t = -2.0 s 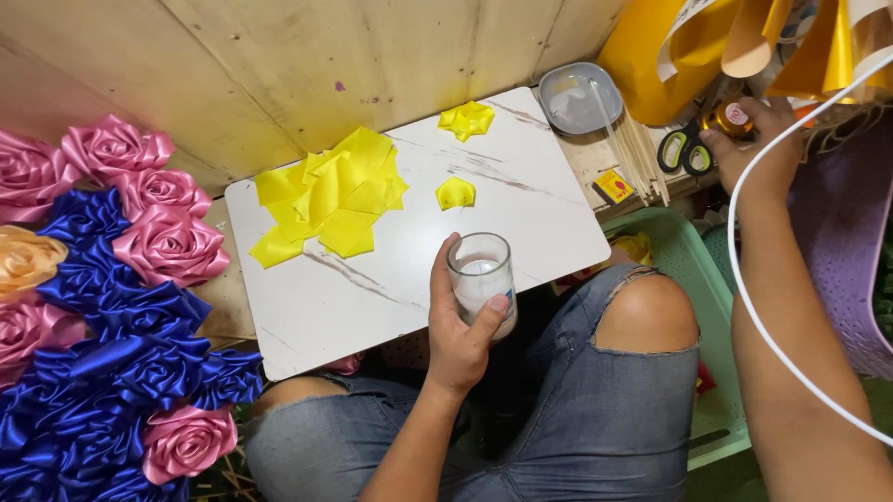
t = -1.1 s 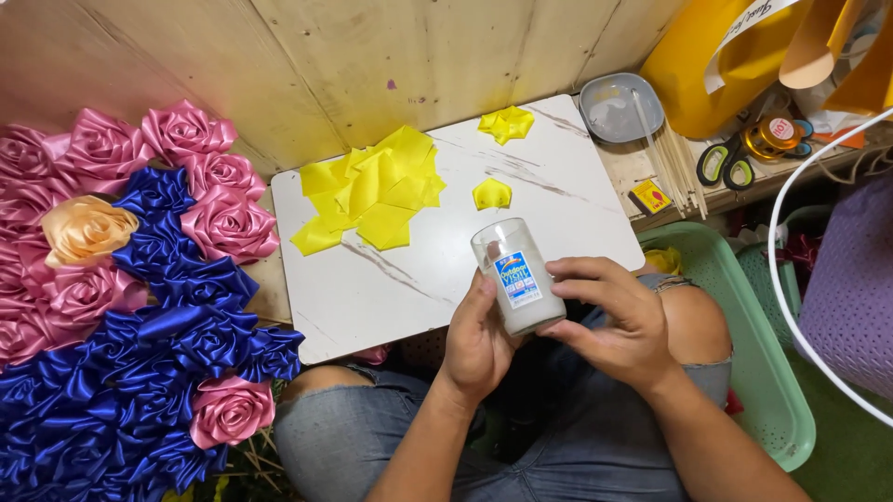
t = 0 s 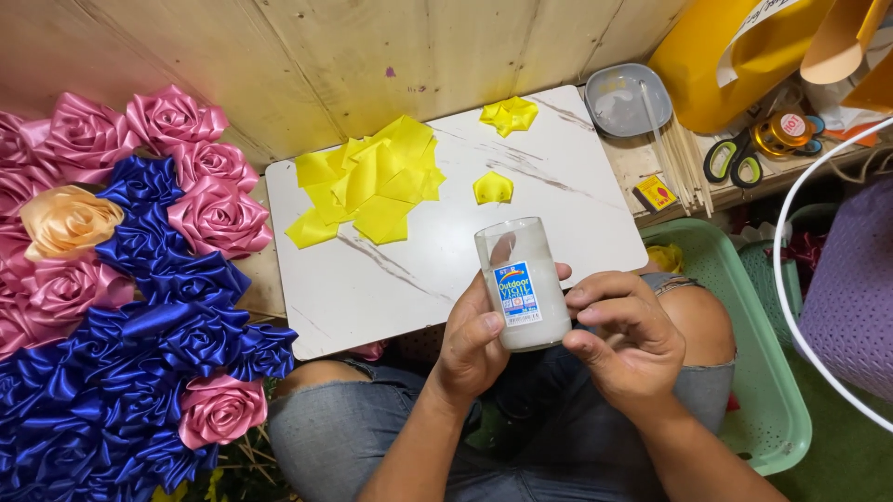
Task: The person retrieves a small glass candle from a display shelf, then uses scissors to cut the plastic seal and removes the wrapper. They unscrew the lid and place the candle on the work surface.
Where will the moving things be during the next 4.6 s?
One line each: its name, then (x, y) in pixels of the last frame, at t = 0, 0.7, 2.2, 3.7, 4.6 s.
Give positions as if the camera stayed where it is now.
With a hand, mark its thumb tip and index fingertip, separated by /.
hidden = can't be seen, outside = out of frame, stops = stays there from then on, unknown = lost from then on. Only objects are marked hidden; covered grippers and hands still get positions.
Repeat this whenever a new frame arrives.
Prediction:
white candle in a clear glass: (522, 284) (521, 273) (517, 279) (556, 260) (653, 117)
left hand: (498, 326)/(520, 242) (520, 312)/(497, 228) (478, 303)/(555, 271) (566, 329)/(490, 224) (537, 299)/(548, 294)
right hand: (567, 338)/(582, 315) (586, 307)/(579, 300) (535, 348)/(554, 328) (571, 264)/(563, 204) (625, 126)/(676, 77)

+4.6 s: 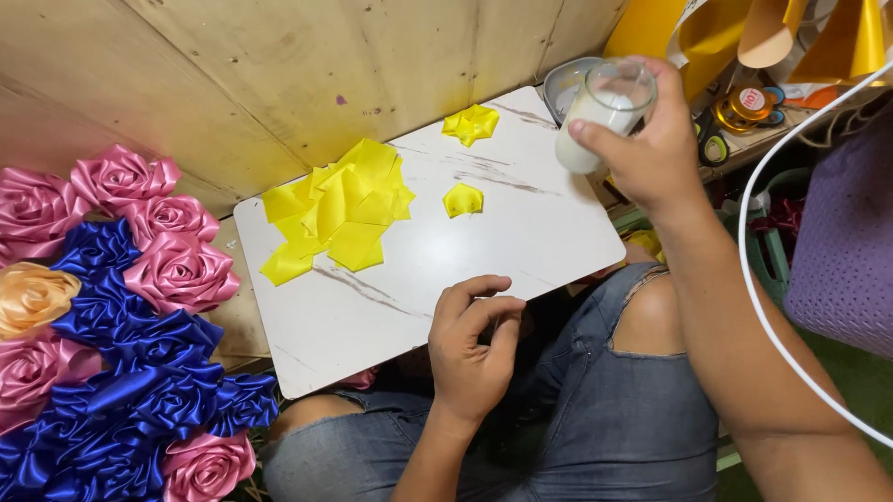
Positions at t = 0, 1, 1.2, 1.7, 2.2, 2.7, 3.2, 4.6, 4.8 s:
white candle in a clear glass: (604, 114) (601, 86) (608, 84) (606, 82) stops
left hand: (511, 312)/(521, 307) (554, 323)/(551, 309) (556, 324)/(554, 311) (560, 331)/(556, 318) (567, 339)/(562, 323) (563, 349)/(559, 325) (563, 352)/(559, 326) (560, 360)/(551, 335) (565, 351)/(558, 328)
right hand: (578, 127)/(621, 73) (585, 79)/(636, 45) (584, 88)/(643, 41) (581, 95)/(641, 40) (579, 108)/(626, 67) (586, 118)/(628, 68) (579, 121)/(621, 80) (574, 106)/(624, 68) (583, 101)/(618, 72)

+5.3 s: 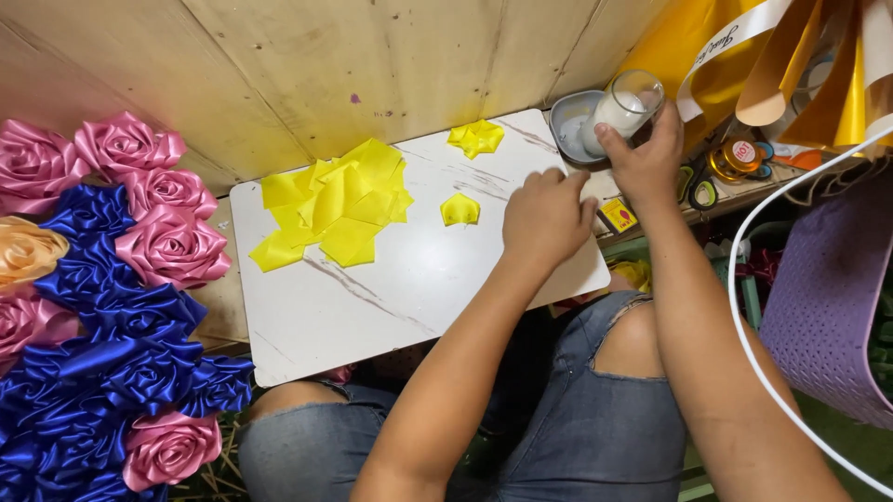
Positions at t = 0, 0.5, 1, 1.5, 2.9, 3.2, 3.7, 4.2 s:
white candle in a clear glass: (622, 112) (654, 103) (584, 117) (578, 108) (564, 106) stops
small gray square dish: (586, 125) (584, 125) (578, 234) (563, 273) (493, 188) (374, 164) outside outside
left hand: (590, 202)/(584, 186) (587, 156)/(589, 155) (573, 273)/(572, 280) (537, 322)/(544, 326) (480, 261)/(460, 231) (345, 278)/(268, 226) (370, 221)/(379, 195) (408, 239)/(413, 232)
right hand: (603, 128)/(641, 103) (633, 115)/(676, 88) (567, 137)/(600, 98) (562, 139)/(591, 102) (513, 260)/(532, 213) (414, 230)/(438, 205) outside outside

